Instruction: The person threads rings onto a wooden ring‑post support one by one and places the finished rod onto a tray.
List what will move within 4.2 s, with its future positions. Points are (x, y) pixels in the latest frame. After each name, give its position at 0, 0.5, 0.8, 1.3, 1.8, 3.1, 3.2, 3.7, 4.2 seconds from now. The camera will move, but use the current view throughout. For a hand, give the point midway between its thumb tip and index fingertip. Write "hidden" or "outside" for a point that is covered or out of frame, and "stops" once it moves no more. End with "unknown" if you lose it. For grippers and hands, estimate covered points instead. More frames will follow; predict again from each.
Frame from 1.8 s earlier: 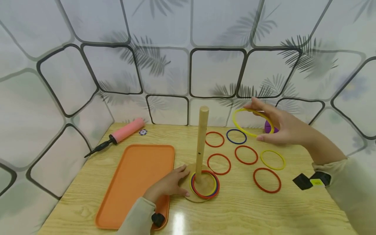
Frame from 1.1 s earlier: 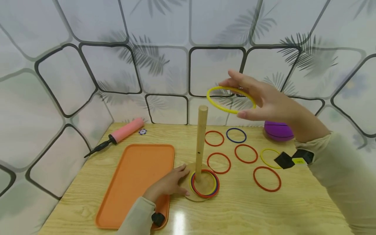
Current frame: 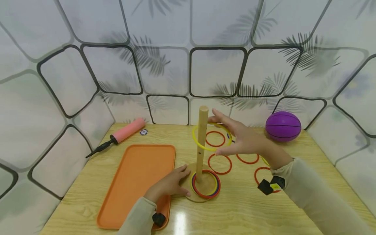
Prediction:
yellow plastic ring: (212, 137) (209, 157) (209, 172) (208, 179) (207, 182) stops
right hand: (213, 130) (210, 152) (210, 165) (207, 174) (207, 178) (259, 174) (263, 174) (269, 177) (268, 177)

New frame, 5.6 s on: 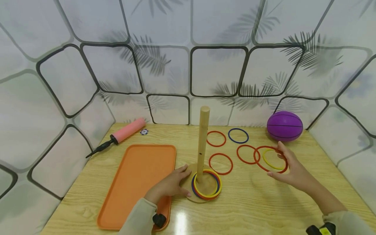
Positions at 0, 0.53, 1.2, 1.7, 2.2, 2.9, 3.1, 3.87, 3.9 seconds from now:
red plastic ring: (271, 159) (266, 145) (256, 123) (235, 107) (216, 114) (211, 139) (210, 148) (209, 175) (209, 175)
right hand: (272, 157) (269, 143) (259, 117) (239, 99) (220, 107) (215, 133) (214, 142) (211, 170) (211, 170)

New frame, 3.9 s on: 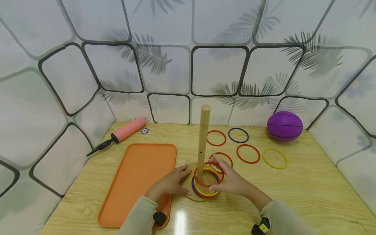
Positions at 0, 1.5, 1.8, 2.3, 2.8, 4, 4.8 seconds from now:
yellow plastic ring: (276, 159) (276, 159) (276, 159) (275, 158) (274, 158) (279, 149) (262, 118)
right hand: (211, 169) (249, 159) (266, 153) (275, 153) (274, 157) (280, 146) (261, 115)

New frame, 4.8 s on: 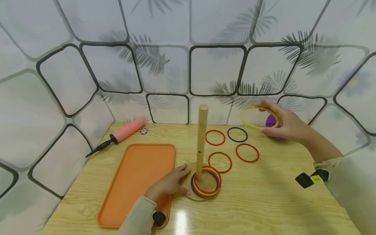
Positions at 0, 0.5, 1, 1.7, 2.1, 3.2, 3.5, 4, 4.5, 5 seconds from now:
yellow plastic ring: (259, 117) (239, 100) (221, 99) (208, 123) (208, 142) (207, 177) stops
right hand: (259, 114) (242, 94) (223, 92) (209, 115) (207, 135) (207, 171) (208, 174) (222, 168) (245, 152) (249, 149)

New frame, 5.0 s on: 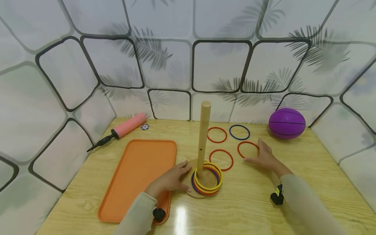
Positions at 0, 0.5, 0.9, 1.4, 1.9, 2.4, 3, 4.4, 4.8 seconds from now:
red plastic ring: (248, 150) (247, 149) (248, 149) (251, 152) (254, 146) (251, 132) (243, 111) (211, 147) (209, 158)
right hand: (251, 147) (248, 146) (249, 146) (252, 148) (255, 141) (252, 128) (248, 103) (213, 138) (211, 151)

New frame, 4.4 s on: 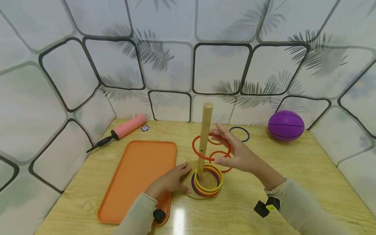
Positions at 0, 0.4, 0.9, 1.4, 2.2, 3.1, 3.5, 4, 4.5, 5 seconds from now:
red plastic ring: (211, 148) (209, 159) (211, 169) (210, 174) stops
red plastic ring: (221, 161) (221, 161) (221, 161) (221, 161) (221, 161) (221, 161) (221, 161) (222, 161) (223, 161) (231, 157)
right hand: (214, 139) (212, 153) (213, 163) (212, 170) (227, 168) (226, 157) (224, 160) (224, 158) (225, 157) (233, 155)

